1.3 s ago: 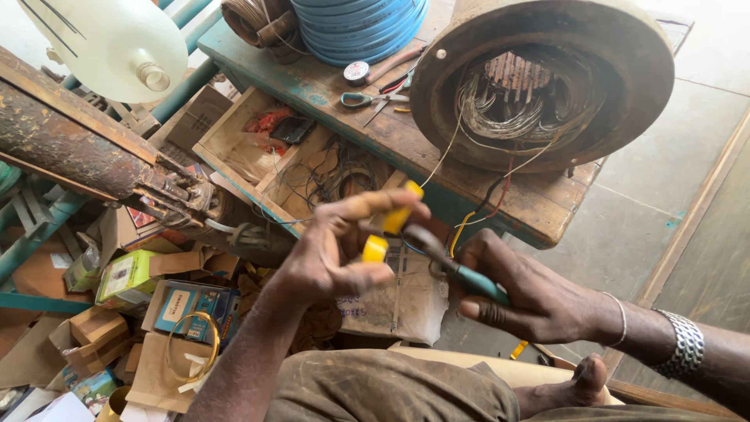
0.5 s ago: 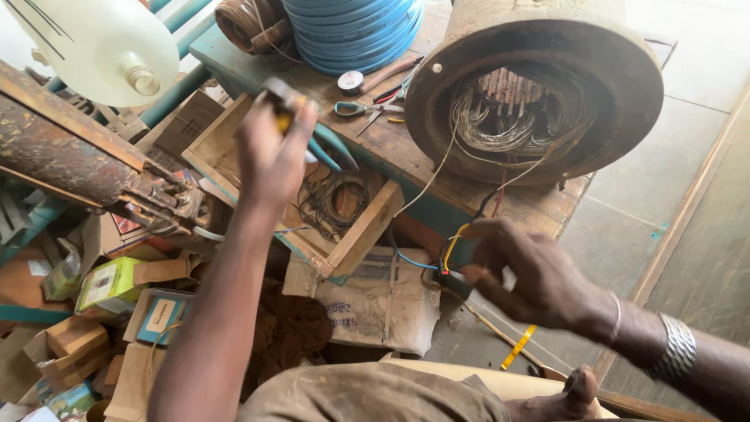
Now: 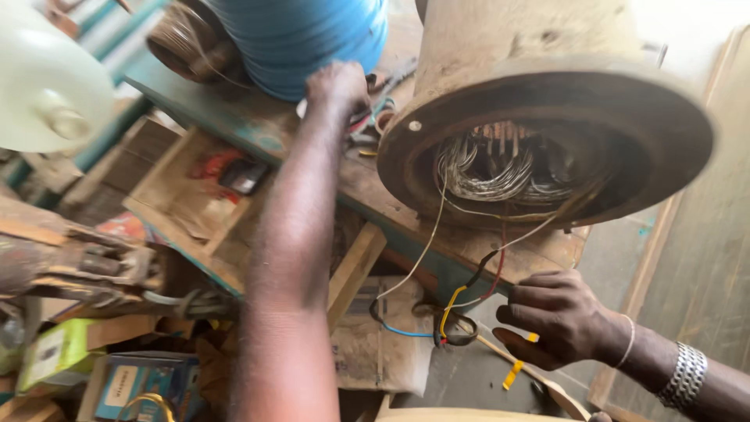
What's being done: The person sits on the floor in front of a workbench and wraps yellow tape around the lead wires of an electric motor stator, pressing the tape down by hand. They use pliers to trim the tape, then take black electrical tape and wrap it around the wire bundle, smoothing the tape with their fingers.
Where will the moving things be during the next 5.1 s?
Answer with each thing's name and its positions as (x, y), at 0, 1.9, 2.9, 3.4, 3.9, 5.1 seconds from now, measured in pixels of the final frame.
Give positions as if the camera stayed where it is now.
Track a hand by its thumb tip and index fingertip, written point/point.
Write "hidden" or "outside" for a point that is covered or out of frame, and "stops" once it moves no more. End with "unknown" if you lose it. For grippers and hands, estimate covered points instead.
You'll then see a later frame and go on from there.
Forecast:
teal-handled pliers: (381, 94) hidden (350, 140) stops
yellow-backed black tape strip: (530, 339) hidden (463, 295) (471, 281) (469, 245) (478, 276)
electric motor stator: (541, 135) (493, 117) (502, 115) stops
left hand: (374, 100)/(355, 81) (341, 55)/(330, 45) (451, 298)/(457, 277) (455, 290)/(452, 280) (428, 263)/(434, 256) (471, 286)/(473, 279)
right hand: (500, 328)/(507, 319) (562, 135)/(634, 87) (465, 293)/(451, 271) (489, 295)/(475, 286) (533, 221)/(544, 215) (493, 278)/(482, 275)

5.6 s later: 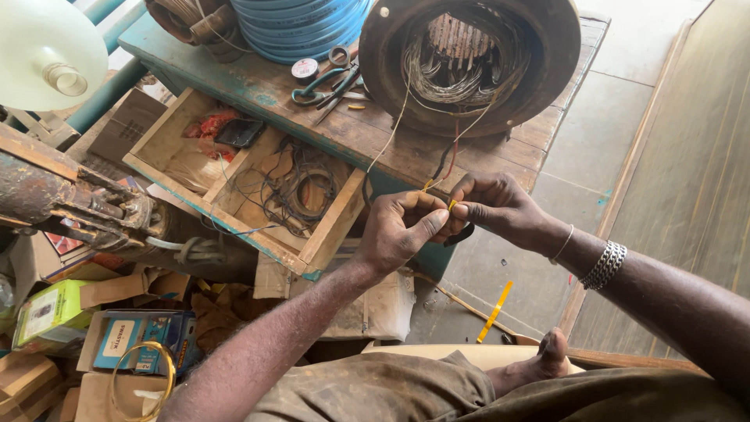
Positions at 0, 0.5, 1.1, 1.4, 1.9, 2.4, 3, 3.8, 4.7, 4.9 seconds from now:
yellow-backed black tape strip: (452, 209) (453, 213) (454, 215) (454, 214) (453, 217) (450, 216) (437, 203) (444, 205) (452, 223) (484, 209)
left hand: (443, 213)/(447, 213) (447, 220)/(451, 219) (448, 221)/(452, 222) (448, 221)/(453, 221) (447, 223)/(452, 221) (445, 223)/(449, 224) (433, 205)/(433, 205) (427, 212)/(429, 211) (422, 206)/(421, 196) (423, 211)/(417, 168)
right hand: (462, 208)/(452, 210) (464, 211)/(455, 211) (463, 214)/(459, 219) (463, 213)/(458, 218) (463, 215)/(459, 220) (460, 217)/(457, 221) (447, 205)/(449, 196) (460, 202)/(451, 207) (463, 187)/(452, 204) (471, 165)/(460, 172)

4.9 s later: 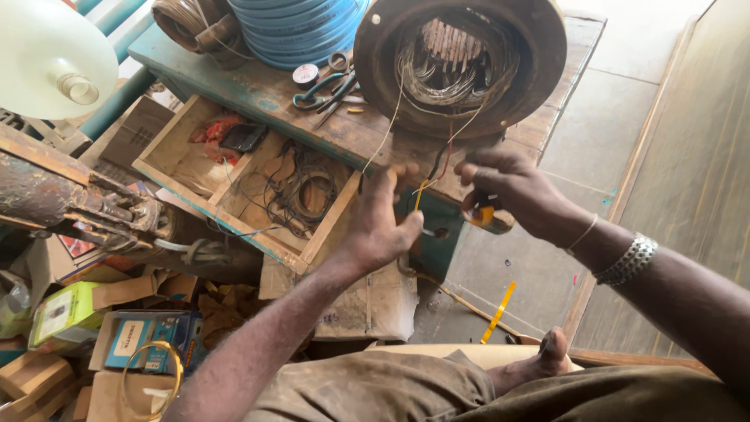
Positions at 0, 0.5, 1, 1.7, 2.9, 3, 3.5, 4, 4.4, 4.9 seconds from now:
yellow-backed black tape strip: (482, 209) (481, 195) (503, 166) (531, 167) (450, 200) (449, 200) (456, 214) (448, 211) (427, 172) (453, 210)
bundle of coloured lead wires: (420, 196) (434, 179) (446, 177) (421, 179) (423, 185) (421, 186) (423, 190) (380, 174) (382, 166) (374, 181)
left hand: (421, 212)/(414, 169) (442, 225)/(414, 170) (427, 218)/(426, 197) (412, 191)/(419, 196) (434, 191)/(431, 186) (434, 192)/(434, 182) (437, 194)/(433, 190) (416, 176)/(409, 170) (425, 194)/(423, 164) (427, 174)/(417, 172)
right hand: (468, 166)/(458, 173) (480, 152)/(468, 164) (511, 125)/(499, 136) (538, 118)/(526, 129) (455, 198)/(446, 205) (453, 199)/(445, 205) (456, 202)/(452, 206) (461, 238)/(470, 236) (437, 161)/(431, 152) (477, 243)/(478, 253)

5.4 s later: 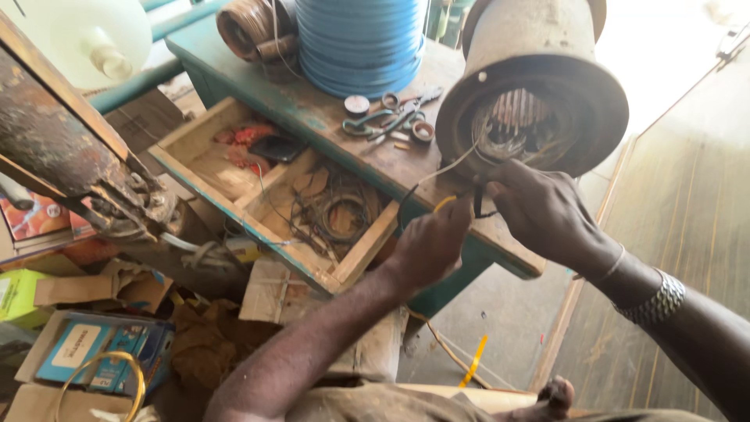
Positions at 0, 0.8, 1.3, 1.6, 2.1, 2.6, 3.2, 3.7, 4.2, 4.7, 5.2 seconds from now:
yellow-backed black tape strip: (478, 202) (482, 252) (483, 247) (523, 240) (461, 211) (461, 256) (465, 211) (467, 222) (456, 240) (456, 207) (458, 254)
bundle of coloured lead wires: (451, 202) (477, 228) (476, 227) (466, 209) (446, 197) (468, 225) (441, 197) (444, 205) (455, 214) (433, 192) (446, 207)
left hand: (458, 231)/(463, 206) (474, 231)/(477, 224) (473, 229)/(470, 228) (464, 212)/(456, 217) (464, 227)/(460, 223) (465, 229)/(466, 224) (454, 228)/(454, 206) (457, 228)/(453, 226) (454, 224)/(456, 219) (448, 224)/(451, 201) (460, 222)/(451, 224)
right hand: (493, 188)/(491, 181) (512, 228)/(516, 223) (501, 262)/(483, 264) (543, 251)/(516, 249) (492, 192)/(477, 190) (464, 244)/(450, 244) (492, 207)/(476, 200) (508, 196)/(497, 195) (472, 254)/(463, 246) (483, 205)/(472, 198) (493, 225)/(489, 218)

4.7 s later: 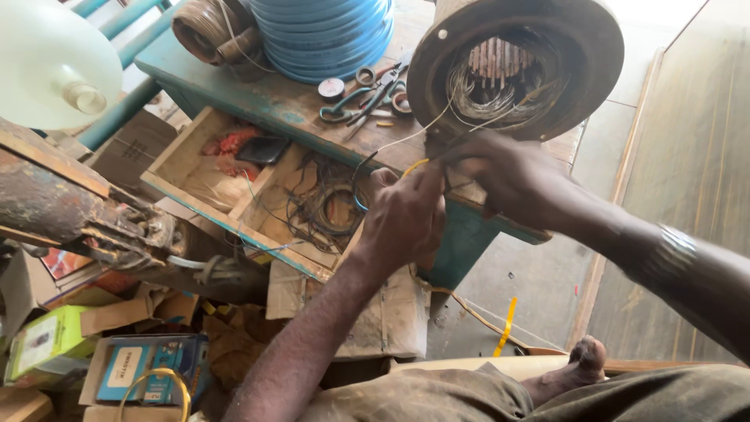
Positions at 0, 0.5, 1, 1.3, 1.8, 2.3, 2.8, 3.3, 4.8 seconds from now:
yellow-backed black tape strip: (446, 179) (457, 228) (477, 200) (441, 182) (445, 222) (481, 196) (432, 177) (438, 220) (459, 192)
bundle of coloured lead wires: (420, 168) (437, 180) (429, 178) (421, 172) (435, 184) (427, 179) (418, 171) (430, 184) (430, 185)
left hand: (441, 198)/(441, 174) (453, 194)/(447, 197) (440, 193)/(435, 189) (438, 201)/(436, 179) (444, 197)/(440, 192) (433, 195)/(426, 192) (438, 203)/(437, 194) (430, 200)/(432, 191) (425, 201)/(427, 195)
right hand: (474, 172)/(463, 165) (492, 190)/(488, 182) (522, 217)/(501, 214) (460, 173)/(452, 175) (483, 200)/(477, 188) (518, 204)/(500, 217) (456, 166)/(442, 166) (451, 219)/(439, 221) (455, 240)/(455, 216)

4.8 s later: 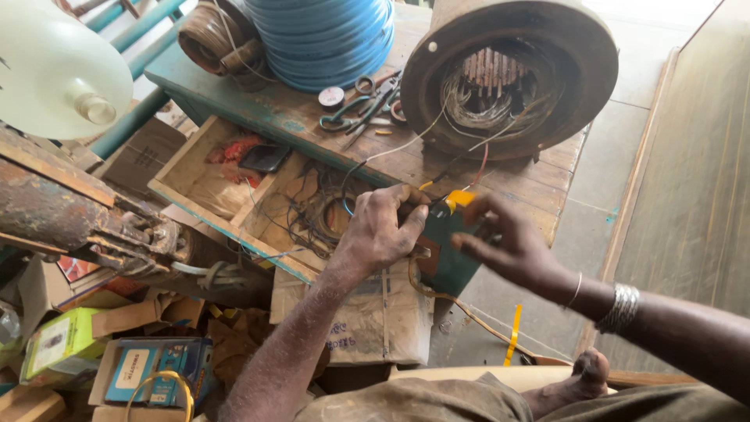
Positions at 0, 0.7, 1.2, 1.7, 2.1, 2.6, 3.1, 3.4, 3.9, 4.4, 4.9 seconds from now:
yellow-backed black tape strip: (458, 200) (438, 216) (441, 269) (467, 214) (436, 194) (433, 245) (445, 193) (417, 184) (437, 241) (422, 190) (442, 245)
bundle of coloured lead wires: (427, 195) (424, 192) (432, 199) (410, 184) (416, 188) (428, 196) (411, 189) (409, 192) (427, 195) (411, 191) (426, 196)
left hand: (422, 211)/(424, 205) (425, 219)/(428, 208) (438, 227)/(435, 214) (417, 204)/(408, 201) (434, 223)/(430, 206) (432, 212)/(434, 205) (417, 200)/(406, 191) (429, 208)/(421, 203) (428, 208)/(433, 203) (424, 213)/(411, 210) (429, 212)/(432, 205)
right hand: (453, 249)/(455, 225) (466, 257)/(447, 229) (453, 243)/(448, 211) (499, 222)/(487, 247) (434, 189)/(424, 196) (450, 229)/(438, 217) (482, 197)/(460, 196) (431, 178)/(419, 186) (444, 233)/(432, 214) (447, 187)/(436, 196) (468, 208)/(454, 197)

